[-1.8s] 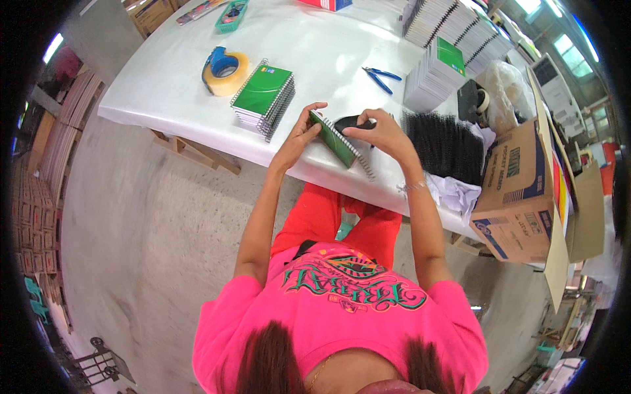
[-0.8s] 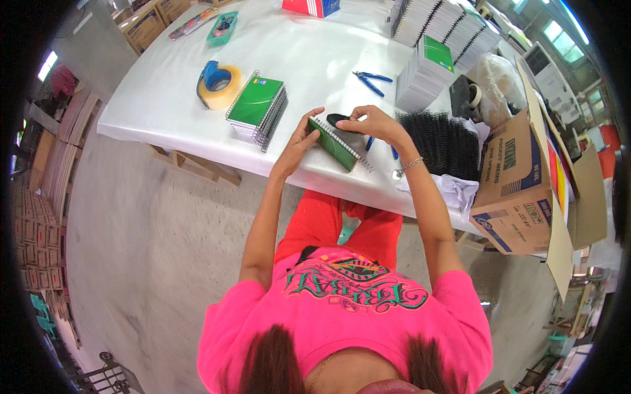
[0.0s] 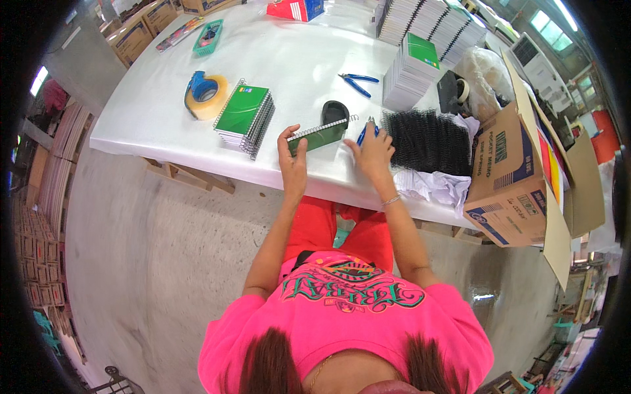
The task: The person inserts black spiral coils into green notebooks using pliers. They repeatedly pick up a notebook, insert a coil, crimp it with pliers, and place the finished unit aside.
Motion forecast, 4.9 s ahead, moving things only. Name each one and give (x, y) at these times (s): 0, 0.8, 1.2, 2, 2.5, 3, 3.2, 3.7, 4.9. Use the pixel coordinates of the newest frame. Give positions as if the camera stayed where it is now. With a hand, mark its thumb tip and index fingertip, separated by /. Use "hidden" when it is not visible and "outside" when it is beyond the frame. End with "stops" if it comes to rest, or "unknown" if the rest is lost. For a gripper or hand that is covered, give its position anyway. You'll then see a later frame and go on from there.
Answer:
green notebook: (317, 139) (315, 137) (320, 132) (307, 118) (230, 102) (240, 104) (242, 107) (248, 103) (240, 108)
blue-handled pliers: (368, 133) (342, 147) (305, 161) (350, 154) (371, 134) stops
black spiral coil: (323, 127) (319, 123) (318, 123) (303, 104) (213, 92) (223, 97) (223, 99) hidden (226, 102)
left hand: (304, 141)/(298, 129) (301, 138)/(297, 129) (294, 144)/(297, 129) (286, 123)/(284, 110) (209, 103)/(205, 100) (220, 112)/(216, 111) (220, 113)/(217, 113) (264, 97)/(238, 78) (340, 149)/(337, 130)
right hand: (348, 140)/(370, 123) (336, 152)/(342, 131) (305, 168)/(305, 146) (347, 138)/(344, 132) (359, 130)/(371, 115) (356, 133)/(366, 123) (355, 133)/(364, 123) (358, 130)/(367, 119) (421, 53)/(425, 60)

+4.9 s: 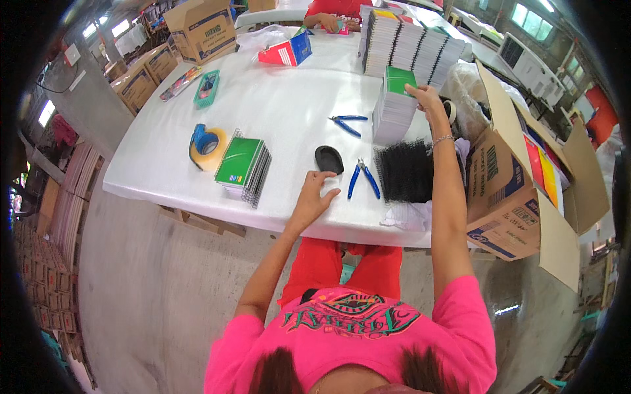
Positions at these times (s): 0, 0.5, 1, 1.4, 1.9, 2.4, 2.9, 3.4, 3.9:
green notebook: (400, 81) (424, 79) (345, 182) (310, 189) (300, 199) (302, 198) (302, 198) (302, 196) (306, 186)
left hand: (338, 190)/(334, 172) (332, 184)/(330, 170) (330, 192)/(324, 175) (299, 193)/(305, 183) (312, 203)/(303, 189) (332, 200)/(304, 191) (329, 198)/(306, 192) (330, 197)/(306, 192) (334, 183)/(313, 181)
right hand: (407, 84)/(413, 89) (423, 89)/(432, 86) (343, 196)/(347, 177) (404, 183)/(407, 179) (443, 185)/(449, 177) (447, 185)/(453, 177) (431, 188)/(437, 178) (434, 185)/(441, 174) (434, 181)/(441, 173)

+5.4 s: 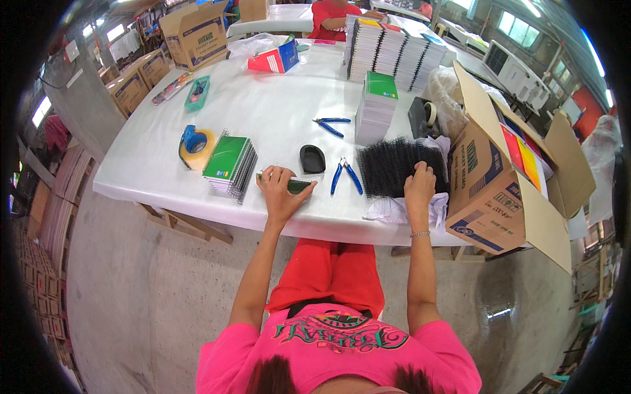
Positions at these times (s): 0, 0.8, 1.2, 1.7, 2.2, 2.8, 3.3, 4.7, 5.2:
green notebook: (289, 184) (290, 180) (295, 182) (296, 182) (297, 183) (296, 183) (296, 184) (302, 186) (296, 186)
black spiral coil: hidden (412, 176) (364, 200) (346, 194) (344, 196) (345, 190) (344, 194) (348, 198) (349, 195)
left hand: (311, 184)/(293, 179) (313, 182)/(302, 173) (318, 187)/(306, 177) (322, 187)/(311, 178) (320, 186)/(312, 176) (321, 186)/(311, 177) (320, 187)/(313, 178) (302, 185)/(285, 172) (295, 185)/(280, 170)
right hand: (412, 177)/(419, 168) (405, 157)/(408, 148) (342, 176)/(342, 172) (333, 182)/(329, 178) (333, 180)/(330, 181) (335, 182)/(331, 177) (333, 184)/(330, 185) (329, 181)/(327, 179) (325, 178)/(322, 171)

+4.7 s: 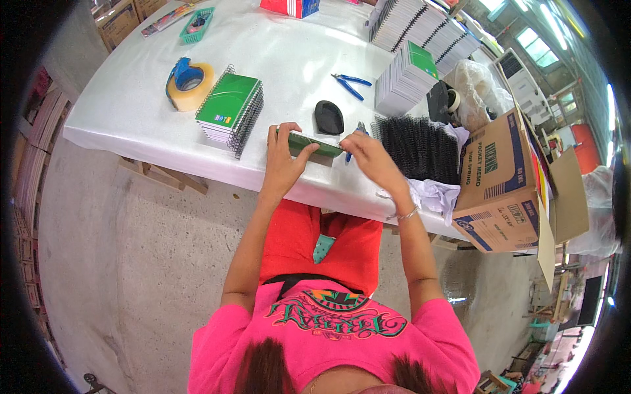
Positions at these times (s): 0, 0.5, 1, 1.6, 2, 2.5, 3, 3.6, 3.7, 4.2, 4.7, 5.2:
black rubber pad: (328, 117) (328, 117) (326, 111) (360, 137) (370, 168) (349, 161) (355, 159) (340, 154) (344, 156) (337, 148) (332, 144) (327, 143)
black spiral coil: (365, 169) (359, 164) (361, 174) (361, 180) (359, 184) (352, 188) (349, 184) (347, 178) (348, 177) (338, 171) (336, 161) (326, 156)
left hand: (314, 146)/(297, 127) (308, 144)/(292, 124) (321, 156)/(298, 119) (324, 162)/(290, 110) (321, 163)/(293, 115) (321, 163)/(295, 118) (316, 163)/(298, 121) (305, 154)/(300, 132) (304, 153)/(300, 132) (300, 143)/(301, 130) (302, 144)/(305, 122) (302, 146)/(307, 119)
right hand: (346, 146)/(344, 143) (335, 141)/(334, 132) (328, 132)/(333, 119) (383, 135)/(365, 147) (373, 181)/(378, 177) (362, 163)/(352, 160) (362, 169)/(354, 167) (347, 164)/(345, 165) (350, 162)/(346, 165) (346, 155)/(341, 156) (344, 152)/(336, 155) (335, 142)/(330, 146)

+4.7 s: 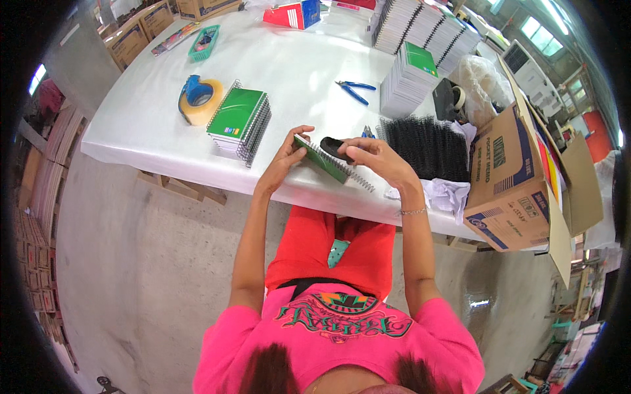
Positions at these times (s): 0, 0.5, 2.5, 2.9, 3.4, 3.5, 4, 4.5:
green notebook: (320, 160) (321, 160) (327, 146) (327, 145) (326, 145) (327, 147) (260, 94) (226, 106)
black rubber pad: (335, 149) (331, 148) (329, 121) stops
blue-handled pliers: (368, 135) (368, 135) (337, 169) (317, 176) (316, 178) (319, 188) (357, 147) (356, 151)
black spiral coil: (342, 165) (333, 161) (332, 136) (329, 137) (327, 136) (329, 137) (260, 72) (236, 101)
left hand: (308, 151)/(311, 130) (309, 153)/(312, 127) (311, 152)/(309, 141) (302, 155)/(308, 142) (302, 158)/(306, 143) (303, 159)/(308, 143) (234, 101)/(235, 85) (243, 64)/(257, 70)
right hand: (347, 156)/(341, 160) (340, 147)/(336, 152) (326, 181)/(339, 149) (317, 186)/(323, 153) (314, 187)/(318, 164) (317, 186)/(309, 183) (341, 158)/(362, 143) (345, 157)/(361, 141)

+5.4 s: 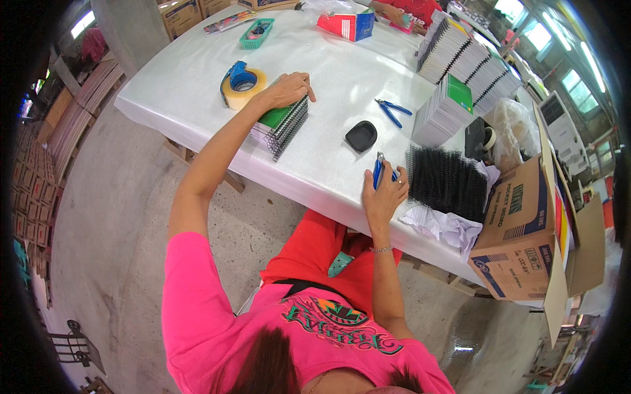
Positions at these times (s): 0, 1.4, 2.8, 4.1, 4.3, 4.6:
green notebook: (459, 93) (378, 147) (334, 167) stops
black spiral coil: hidden hidden hidden (392, 184) (380, 182) (378, 182)
left hand: (303, 90)/(311, 100) (370, 146)/(370, 138) (355, 177)/(340, 164) (361, 178)/(353, 164) stops
right hand: (369, 174)/(388, 162) (417, 167)/(428, 159) (455, 200)/(467, 197) (383, 178)/(386, 170) (373, 177)/(377, 170) (371, 178)/(373, 168)

